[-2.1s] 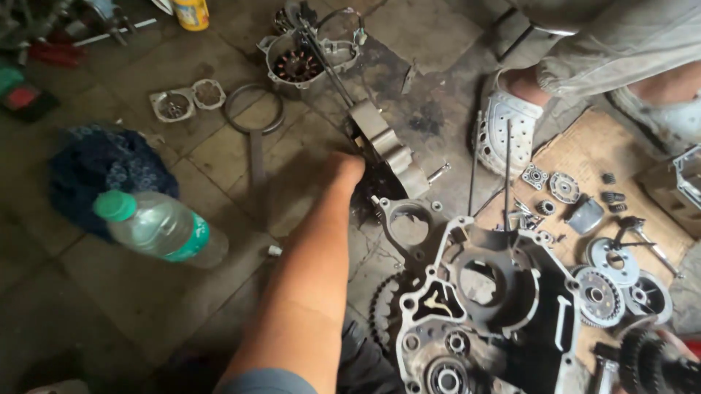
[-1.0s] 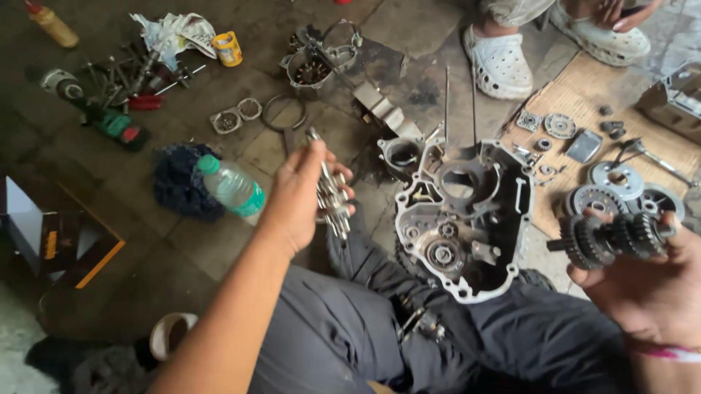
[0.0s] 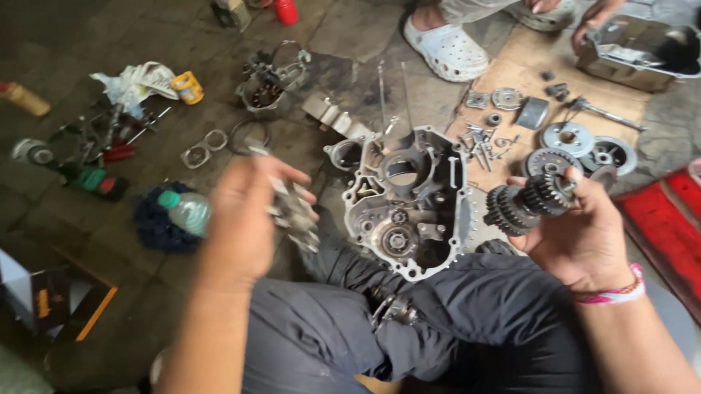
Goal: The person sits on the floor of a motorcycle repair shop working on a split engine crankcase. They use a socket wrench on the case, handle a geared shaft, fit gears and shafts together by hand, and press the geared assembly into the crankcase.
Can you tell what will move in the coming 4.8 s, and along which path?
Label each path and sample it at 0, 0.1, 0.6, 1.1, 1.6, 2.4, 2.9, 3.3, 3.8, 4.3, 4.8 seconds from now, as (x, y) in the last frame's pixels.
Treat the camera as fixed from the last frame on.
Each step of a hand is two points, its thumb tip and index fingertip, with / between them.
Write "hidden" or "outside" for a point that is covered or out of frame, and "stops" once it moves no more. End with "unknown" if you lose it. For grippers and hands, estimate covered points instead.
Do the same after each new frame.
long splined shaft with small gears: (287, 206) (236, 167) (245, 159) (293, 164) (476, 170) (493, 177) (493, 174) (493, 172) (491, 172) (489, 176) (486, 177)
short shaft with large gear cluster: (531, 201) (534, 201) (527, 200) (506, 209) (500, 218) stops
small removable spur gear: (270, 187) (264, 181) (237, 157) (330, 162) (479, 170) hidden hidden hidden hidden hidden hidden
left hand: (266, 158)/(285, 171) (181, 135)/(219, 141) (214, 136)/(230, 141) (281, 139)/(292, 145) (507, 138)/(500, 144) (531, 158)/(501, 162) (532, 160)/(511, 165) (527, 164)/(506, 167) (526, 158)/(513, 163) (521, 157)/(514, 159) (518, 158)/(512, 163)
right hand: (575, 171)/(537, 167) (579, 171)/(539, 164) (567, 171)/(534, 164) (548, 178)/(518, 177) (536, 179)/(494, 196) (529, 182)/(488, 191) (523, 184)/(485, 187) (528, 182)/(488, 182) (527, 179)/(489, 183) (525, 179)/(489, 180) (530, 180)/(491, 191)

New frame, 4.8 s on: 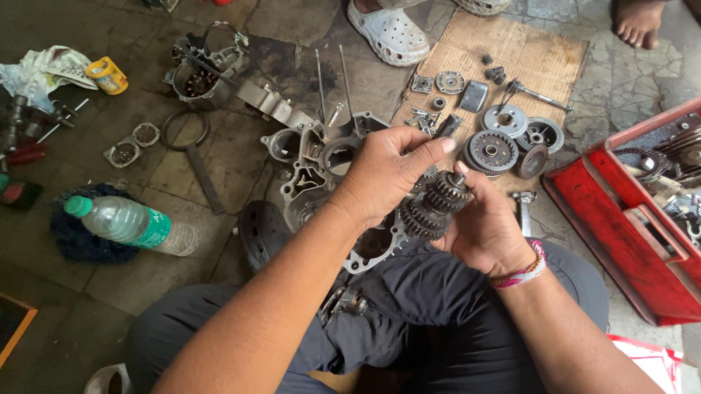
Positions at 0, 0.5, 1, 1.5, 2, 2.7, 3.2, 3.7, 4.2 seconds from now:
long splined shaft with small gears: (423, 166) (433, 177) (433, 177) (437, 170) (434, 172) (439, 170) (442, 168) (405, 154) (344, 188)
short shaft with large gear cluster: (435, 204) (436, 211) (444, 209) (453, 204) (447, 207) (451, 207) (456, 206) (433, 211) (581, 199)
small removable spur gear: hidden hidden (431, 173) (438, 169) (430, 172) (436, 170) (441, 168) (404, 152) (343, 184)
left hand: (450, 146)/(447, 151) (447, 150)/(450, 165) (436, 160)/(438, 127) (449, 186)/(422, 138) (445, 198)/(424, 140) (449, 197)/(431, 138) (459, 197)/(434, 140) (414, 155)/(417, 146) (328, 181)/(346, 182)
right hand: (465, 167)/(431, 180) (455, 171)/(425, 178) (457, 177)/(431, 175) (464, 171)/(442, 165) (457, 177)/(435, 173) (459, 175)/(432, 165) (465, 171)/(434, 166) (467, 161)/(415, 183) (628, 158)/(571, 166)

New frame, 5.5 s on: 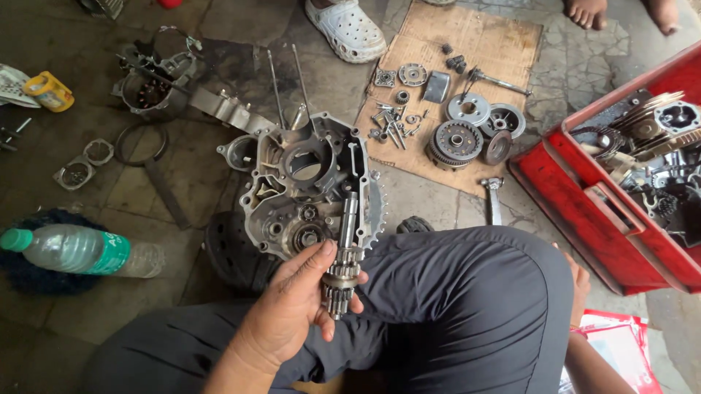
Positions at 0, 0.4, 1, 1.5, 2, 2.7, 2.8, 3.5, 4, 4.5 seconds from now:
long splined shaft with small gears: (344, 260) (353, 265) (378, 308) (383, 308) (382, 320) (379, 326) (379, 327) (371, 334) (381, 337) (391, 342)
small removable spur gear: (346, 256) (355, 261) (376, 314) (398, 302) (398, 304) (396, 311) (395, 312) (393, 326) (401, 334) (412, 340)
left hand: (324, 245)/(353, 255) (347, 266)/(364, 266) (378, 333)/(390, 321) (378, 334)/(388, 313) (381, 319)/(379, 338) (382, 338)/(378, 342) (383, 340)/(371, 344) (384, 346)/(363, 345) (390, 353)/(364, 342) (403, 362)/(372, 350)
right hand: (534, 276)/(546, 250) (590, 245)/(635, 238) (392, 348)/(399, 240) (407, 333)/(416, 244) (408, 333)/(405, 266) (411, 337)/(393, 286) (413, 337)/(392, 283) (423, 299)/(388, 318) (397, 262)/(382, 315) (385, 289)/(400, 322)

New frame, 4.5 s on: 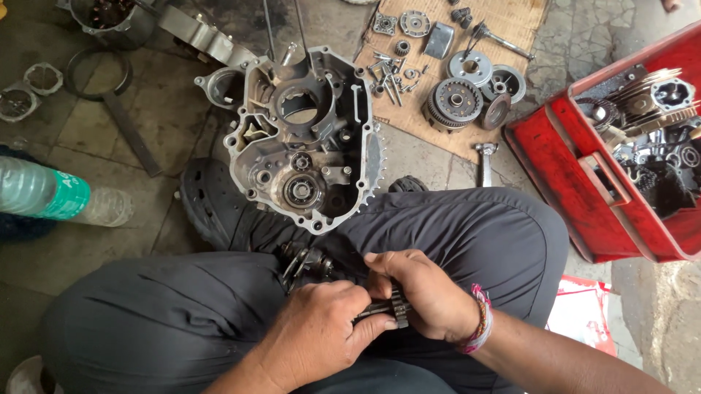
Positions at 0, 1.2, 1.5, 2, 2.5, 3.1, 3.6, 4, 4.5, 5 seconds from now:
long splined shaft with small gears: (378, 308) (360, 306) (359, 307) (357, 304) (347, 301) (327, 304) (345, 301) (349, 308) (344, 306) (344, 316)
small removable spur gear: (400, 306) (369, 302) (368, 304) (363, 302) (353, 298) (453, 259) (532, 242) stops
left hand: (390, 328)/(358, 316) (381, 334)/(351, 292) (380, 338)/(352, 295) (373, 332)/(346, 288) (357, 322)/(340, 289) (348, 316)/(328, 305) (360, 320)/(342, 293) (364, 334)/(345, 272) (354, 330)/(339, 270) (351, 345)/(348, 274)
right hand: (373, 255)/(387, 289) (397, 312)/(386, 290) (395, 314)/(385, 292) (403, 306)/(395, 291) (405, 292)/(385, 282) (456, 280)/(453, 249) (555, 267)/(563, 232) (412, 255)/(392, 241) (408, 277)/(375, 259) (400, 305)/(377, 280)

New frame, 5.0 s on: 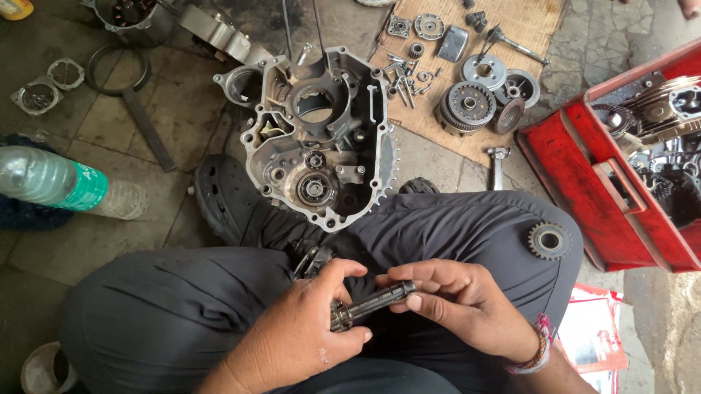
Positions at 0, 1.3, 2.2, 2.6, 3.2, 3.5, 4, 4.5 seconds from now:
long splined shaft with small gears: (359, 310) (363, 317) (352, 301) (349, 298) (351, 308) (350, 307) (362, 306) (354, 290)
small removable spur gear: (548, 241) (548, 241) (548, 241) (550, 240) (403, 285) (405, 288) (375, 301) (352, 292)
left hand: (367, 338)/(364, 268) (363, 343)/(373, 265) (360, 316)/(350, 294) (350, 313)/(342, 290) (348, 319)/(336, 296) (345, 321)/(332, 299) (364, 328)/(353, 283) (375, 307)/(358, 271)
right hand: (415, 301)/(393, 275) (406, 322)/(397, 299) (456, 292)/(460, 265) (526, 266)/(534, 227) (418, 304)/(399, 263) (417, 307)/(398, 267) (389, 333)/(371, 286) (386, 272)/(376, 234)

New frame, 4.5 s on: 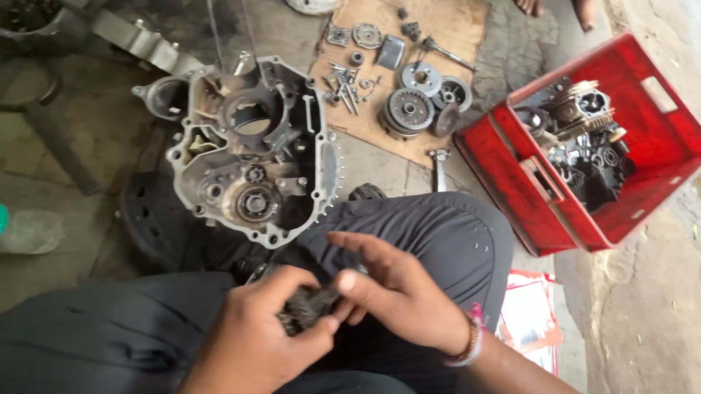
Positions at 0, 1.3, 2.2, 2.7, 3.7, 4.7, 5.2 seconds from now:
long splined shaft with small gears: (310, 305) (244, 256) (250, 245) (259, 229) (356, 185) (391, 202) (435, 205)
short shaft with large gear cluster: hidden hidden (547, 198) (422, 198) (377, 235) (401, 233) (420, 238)
small removable spur gear: (308, 308) (247, 255) (251, 241) (260, 224) (358, 183) (390, 202) (438, 202)
left hand: (333, 320)/(313, 285) (216, 251)/(252, 230) (223, 239)/(257, 216) (226, 227)/(257, 198) (352, 180)/(366, 163) (402, 211)/(396, 173) (457, 228)/(430, 162)
right hand: (341, 283)/(329, 245) (489, 250)/(495, 220) (577, 197)/(552, 185) (463, 172)/(381, 165) (403, 197)/(366, 207) (408, 203)/(382, 205) (452, 202)/(410, 192)

